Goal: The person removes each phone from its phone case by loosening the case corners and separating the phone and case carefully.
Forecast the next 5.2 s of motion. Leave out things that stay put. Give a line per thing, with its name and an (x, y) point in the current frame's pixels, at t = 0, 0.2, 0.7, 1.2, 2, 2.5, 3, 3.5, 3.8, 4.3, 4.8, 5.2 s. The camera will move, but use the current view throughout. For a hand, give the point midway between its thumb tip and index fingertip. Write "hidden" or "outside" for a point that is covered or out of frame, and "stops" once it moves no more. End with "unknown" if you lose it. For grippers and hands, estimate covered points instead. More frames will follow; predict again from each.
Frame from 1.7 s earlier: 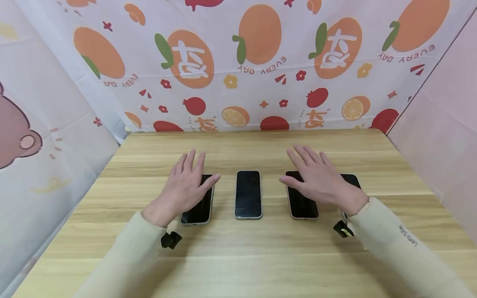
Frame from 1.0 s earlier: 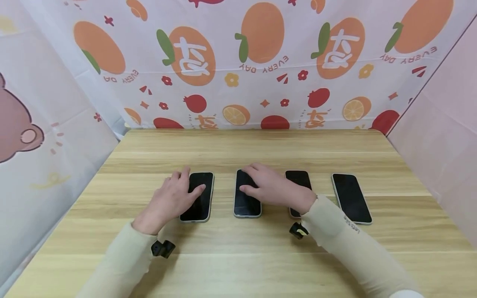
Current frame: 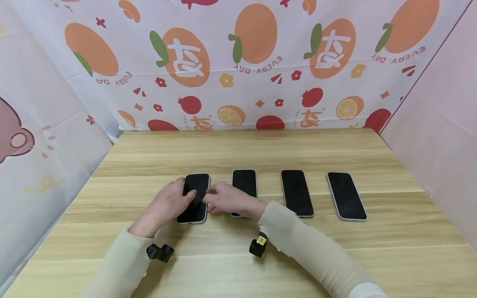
black smartphone: (194, 199) (194, 198) (195, 194) (194, 193) (216, 181) (230, 186) (234, 189) (237, 190) (238, 190) (240, 187) (236, 175) (233, 169)
light blue phone case: (194, 199) (194, 199) (195, 195) (194, 194) (216, 182) (230, 187) (234, 189) (237, 191) (238, 190) (240, 188) (236, 176) (233, 170)
left hand: (176, 186) (174, 186) (179, 184) (175, 184) (194, 172) (211, 174) (217, 176) (219, 177) (220, 177) (221, 176) (215, 166) (210, 161)
right hand: (191, 196) (191, 197) (193, 195) (194, 194) (210, 177) (232, 162) (237, 161) (240, 163) (241, 163) (241, 159) (239, 183) (231, 189)

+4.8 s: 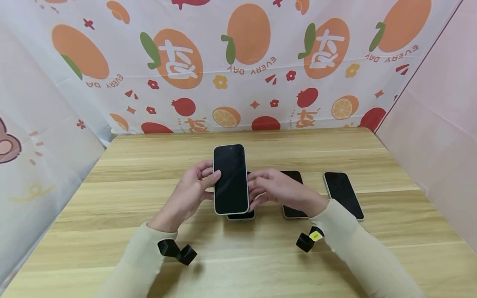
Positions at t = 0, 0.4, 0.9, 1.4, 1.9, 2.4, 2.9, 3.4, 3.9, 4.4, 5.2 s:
black smartphone: (231, 179) (228, 173) (228, 172) (231, 171) (228, 172) (232, 174) (234, 170) (234, 170) (235, 171) (235, 173) (240, 170)
light blue phone case: (231, 180) (228, 174) (228, 173) (231, 172) (228, 173) (231, 175) (232, 171) (232, 170) (233, 171) (216, 158) (220, 169)
right hand: (234, 186) (227, 193) (228, 189) (228, 188) (232, 185) (236, 169) (238, 166) (236, 167) (237, 167) (233, 169) (238, 165)

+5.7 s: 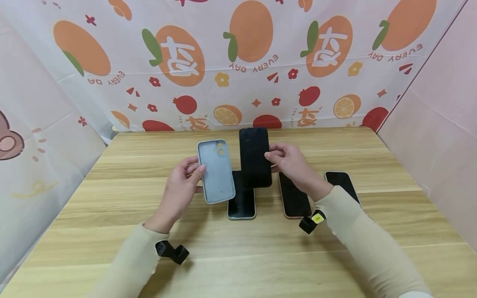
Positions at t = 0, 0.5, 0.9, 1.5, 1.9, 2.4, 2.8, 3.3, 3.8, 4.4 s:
black smartphone: (256, 157) (264, 150) (265, 151) (265, 150) (263, 150) (262, 152) stops
light blue phone case: (216, 171) (205, 177) (200, 182) (198, 188) (198, 190) (198, 191) (197, 192) (198, 194) (196, 182) (196, 182)
left hand: (191, 161) (180, 164) (175, 168) (175, 174) (175, 177) (175, 178) (173, 178) (169, 180) (181, 171) (204, 173)
right hand: (253, 151) (262, 144) (262, 145) (262, 143) (260, 143) (258, 147) (258, 149) (257, 151) (258, 148) (243, 165)

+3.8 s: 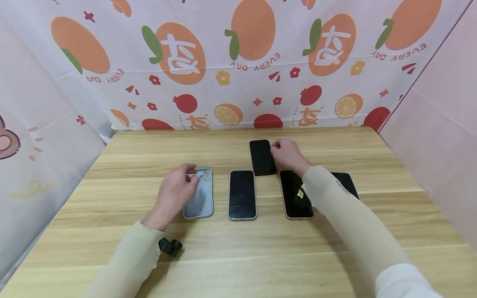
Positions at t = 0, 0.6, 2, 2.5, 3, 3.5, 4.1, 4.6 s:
left hand: (181, 171) (205, 173) (215, 183) (218, 184) (222, 186) (224, 182) (228, 181) (229, 181)
right hand: (259, 148) (244, 165) (237, 192) (240, 185) (239, 182) (242, 169) (245, 166) (246, 166)

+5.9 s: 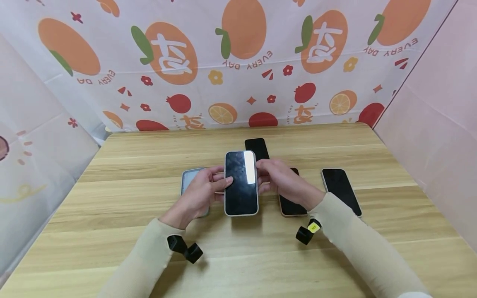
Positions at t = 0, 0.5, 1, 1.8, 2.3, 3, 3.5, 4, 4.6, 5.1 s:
right hand: (240, 169) (236, 189) (237, 192) (233, 191) (233, 189) (242, 174) stops

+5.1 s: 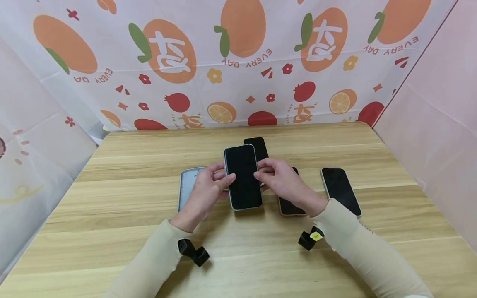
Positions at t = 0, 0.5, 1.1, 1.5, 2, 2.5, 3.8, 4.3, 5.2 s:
black smartphone with pale edge: (244, 177) (254, 171) (276, 154) (282, 148) stops
light blue phone case: (242, 178) (232, 179) (231, 184) (232, 186) (231, 188) (231, 188) (232, 188) (232, 183) (232, 183)
left hand: (220, 170) (213, 169) (207, 171) (208, 173) (206, 173) (208, 175) (209, 174) (218, 169) (249, 175)
right hand: (241, 172) (252, 166) (273, 149) (279, 142) (280, 139) (280, 141) (282, 144) (287, 146) (287, 170)

